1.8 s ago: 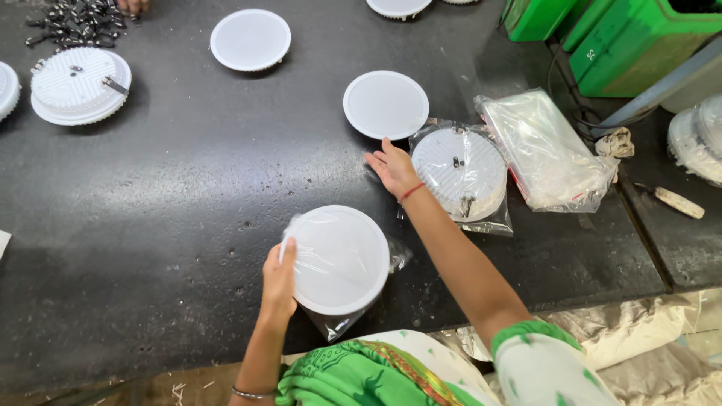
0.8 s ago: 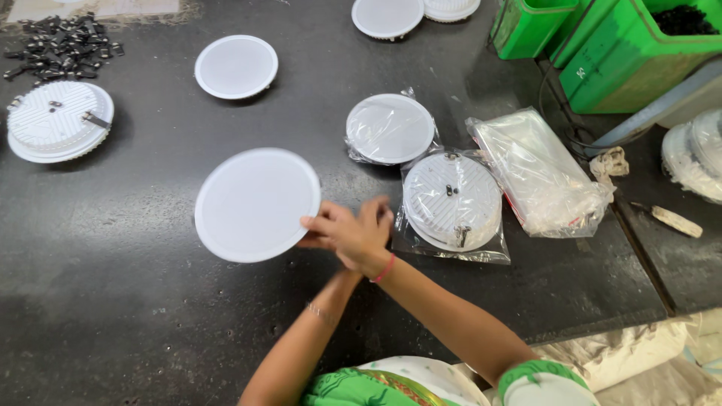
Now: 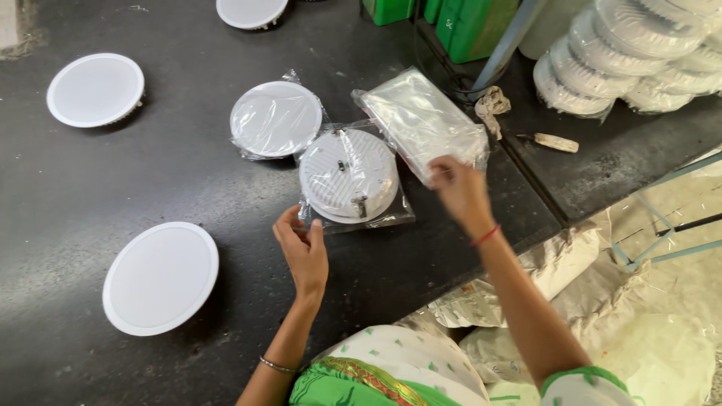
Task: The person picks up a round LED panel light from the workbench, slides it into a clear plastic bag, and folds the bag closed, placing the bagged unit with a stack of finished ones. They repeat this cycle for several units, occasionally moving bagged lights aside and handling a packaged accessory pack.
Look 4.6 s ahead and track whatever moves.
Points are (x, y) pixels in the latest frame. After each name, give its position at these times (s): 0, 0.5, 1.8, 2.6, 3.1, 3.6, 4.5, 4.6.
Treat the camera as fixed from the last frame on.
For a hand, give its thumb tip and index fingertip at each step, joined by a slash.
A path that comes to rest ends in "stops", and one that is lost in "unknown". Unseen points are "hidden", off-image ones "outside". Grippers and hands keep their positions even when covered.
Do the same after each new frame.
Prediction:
round white LED panel light: (160, 277) (160, 277) (160, 277) (160, 277) (160, 277) (160, 277) (159, 273) (180, 264)
clear plastic bag: hidden hidden (273, 306) outside outside outside outside (29, 404)
pack of clear plastic bags: (422, 124) (430, 121) (225, 298) stops
left hand: (319, 222)/(301, 209) (394, 201)/(372, 178) (185, 314)/(166, 308) outside outside outside (121, 402)/(87, 367) (132, 390)/(96, 354)
right hand: (433, 171)/(429, 166) (476, 142)/(472, 139) (252, 241)/(246, 240) (135, 291)/(115, 289) (90, 277)/(95, 287) outside (209, 253)/(184, 261) (211, 231)/(201, 234)

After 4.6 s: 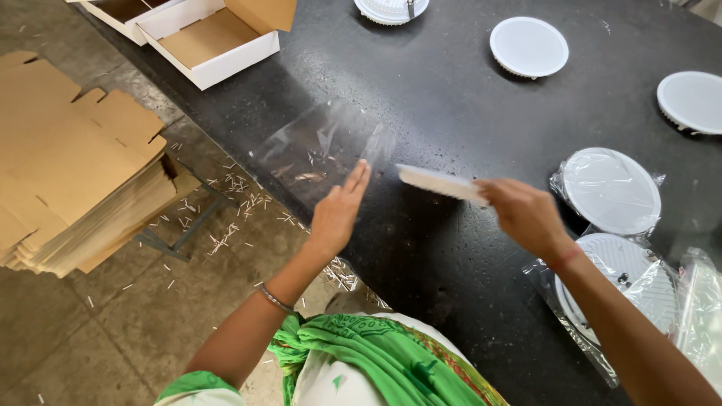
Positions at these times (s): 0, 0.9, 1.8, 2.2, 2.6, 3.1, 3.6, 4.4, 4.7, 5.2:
round white LED panel light: (442, 184) (452, 241) (417, 235) (387, 216) (437, 228) (456, 223) (456, 220) (460, 299) (460, 299) (470, 309)
clear plastic bag: (325, 149) (345, 206) (345, 183) (340, 177) (417, 209) (458, 218) (458, 222) (467, 276) (464, 287) (476, 296)
left hand: (345, 203)/(365, 168) (379, 235)/(395, 216) (373, 247)/(393, 207) (362, 230)/(390, 201) (448, 267)/(482, 244) (434, 300)/(491, 277) (454, 269)/(475, 272) (427, 197)/(460, 231) (458, 263)/(451, 241) (501, 262)/(484, 234)
right hand: (489, 195)/(479, 188) (508, 243)/(498, 240) (464, 233)/(453, 230) (426, 238)/(422, 227) (476, 266)/(471, 253) (486, 258)/(486, 245) (482, 260)/(482, 247) (503, 284)/(479, 262) (484, 279)/(470, 265) (486, 261)/(474, 260)

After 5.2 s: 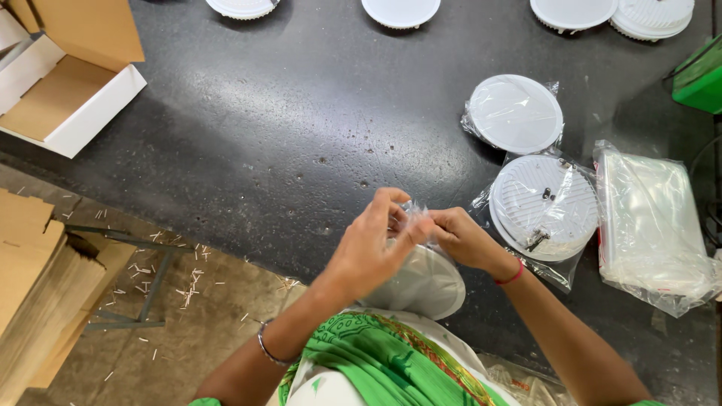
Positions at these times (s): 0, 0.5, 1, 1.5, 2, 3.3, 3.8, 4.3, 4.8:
round white LED panel light: (413, 280) (401, 281) (413, 275) (512, 75) (514, 105) stops
round white LED panel light: (400, 9) (400, 9) (400, 9) (400, 9) (400, 9) hidden hidden (360, 180) (318, 199)
round white LED panel light: hidden hidden hidden hidden hidden (379, 36) (359, 189) (457, 147) (401, 127)
clear plastic bag: (412, 266) (401, 267) (414, 268) (510, 73) (522, 99) (520, 108) stops
left hand: (421, 227)/(400, 204) (402, 238)/(397, 195) (392, 244)/(406, 238) (309, 218)/(313, 206) (238, 228)/(240, 219) (255, 215)/(254, 208) (306, 195)/(309, 185) (325, 197)/(318, 184) (284, 205)/(267, 182)
right hand: (420, 225)/(411, 226) (418, 228)/(416, 232) (422, 241)/(424, 238) (511, 122)/(534, 113) (495, 134)/(496, 130) (400, 55)/(393, 52) (409, 201)/(402, 195) (511, 151)/(506, 151) (405, 158)/(399, 145)

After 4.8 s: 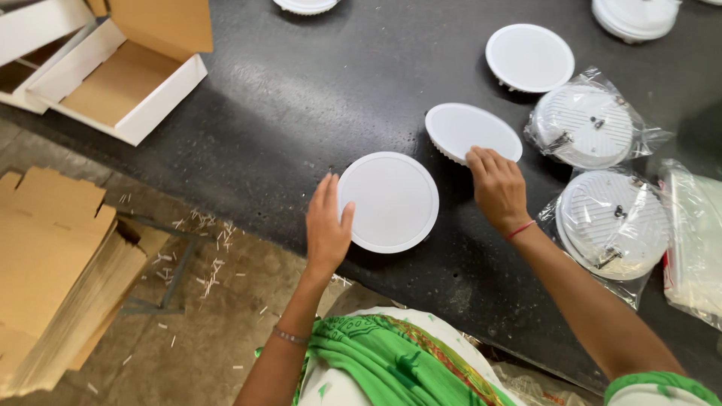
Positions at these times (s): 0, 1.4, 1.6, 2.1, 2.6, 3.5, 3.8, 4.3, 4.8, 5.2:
pack of clear plastic bags: (694, 242) (694, 242) (694, 242) (694, 242) (694, 242) (694, 242) (706, 230) (690, 219) (696, 226) (704, 230)
left hand: (347, 205)/(332, 181) (316, 185)/(329, 184) (332, 181)/(322, 164) (432, 143)/(423, 118) (418, 118)/(411, 110) (646, 262)/(662, 235) (715, 311)/outside (659, 264)/(688, 249) (632, 260)/(665, 248) (669, 274)/(681, 245)
right hand: (475, 166)/(471, 153) (334, 291)/(323, 272) (394, 227)/(382, 218) (457, 149)/(506, 130) (419, 135)/(428, 103) outside (670, 273)/(683, 267) (683, 253)/(690, 254) (663, 254)/(668, 255) (676, 254)/(674, 252)

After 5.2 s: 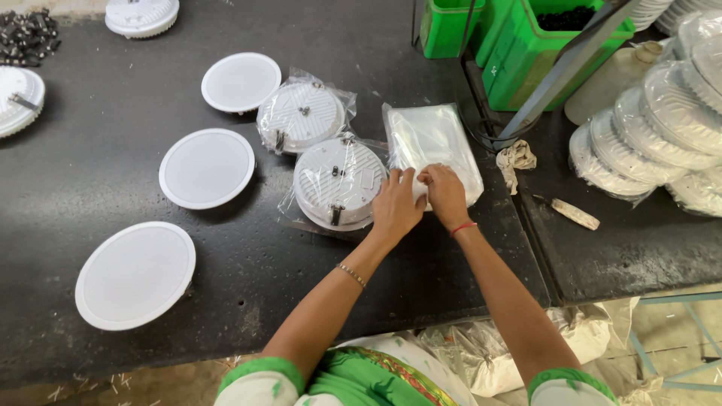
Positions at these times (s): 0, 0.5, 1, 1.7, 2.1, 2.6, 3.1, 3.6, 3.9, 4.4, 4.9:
clear plastic bag: hidden hidden hidden (540, 214) (455, 223) (283, 253) (186, 284) (97, 364) (26, 345) outside (21, 275)
left hand: (421, 198)/(412, 173) (423, 196)/(423, 169) (421, 180)/(427, 168) (420, 183)/(425, 168) (461, 193)/(448, 150) (231, 183)/(225, 175) (71, 246)/(91, 256) outside outside outside (46, 303)/(35, 261)
right hand: (425, 178)/(423, 178) (441, 181)/(442, 180) (442, 183)/(446, 185) (666, 178)/(656, 180) (447, 153)/(462, 147) (297, 194)/(298, 184) (200, 192)/(206, 201) (122, 248)/(114, 248) (40, 215)/(20, 233) (69, 261)/(5, 265) (170, 293)/(144, 287)

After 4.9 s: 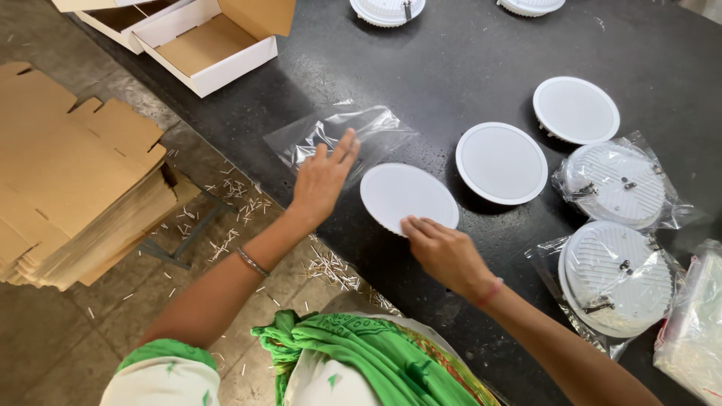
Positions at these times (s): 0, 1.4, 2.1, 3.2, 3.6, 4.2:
round white LED panel light: (410, 200) (406, 238) (426, 214) (424, 203) (428, 277) (431, 284)
clear plastic bag: (338, 141) (366, 171) (419, 195) (437, 217) (432, 254) (429, 269)
left hand: (331, 170)/(353, 140) (387, 228)/(401, 204) (426, 260)/(467, 240) (416, 228)/(437, 226) (400, 204)/(406, 221) (418, 228)/(420, 223)
right hand: (414, 242)/(405, 222) (447, 259)/(436, 247) (466, 241)/(460, 232) (508, 306)/(478, 290) (475, 239)/(452, 234) (444, 242)/(449, 250)

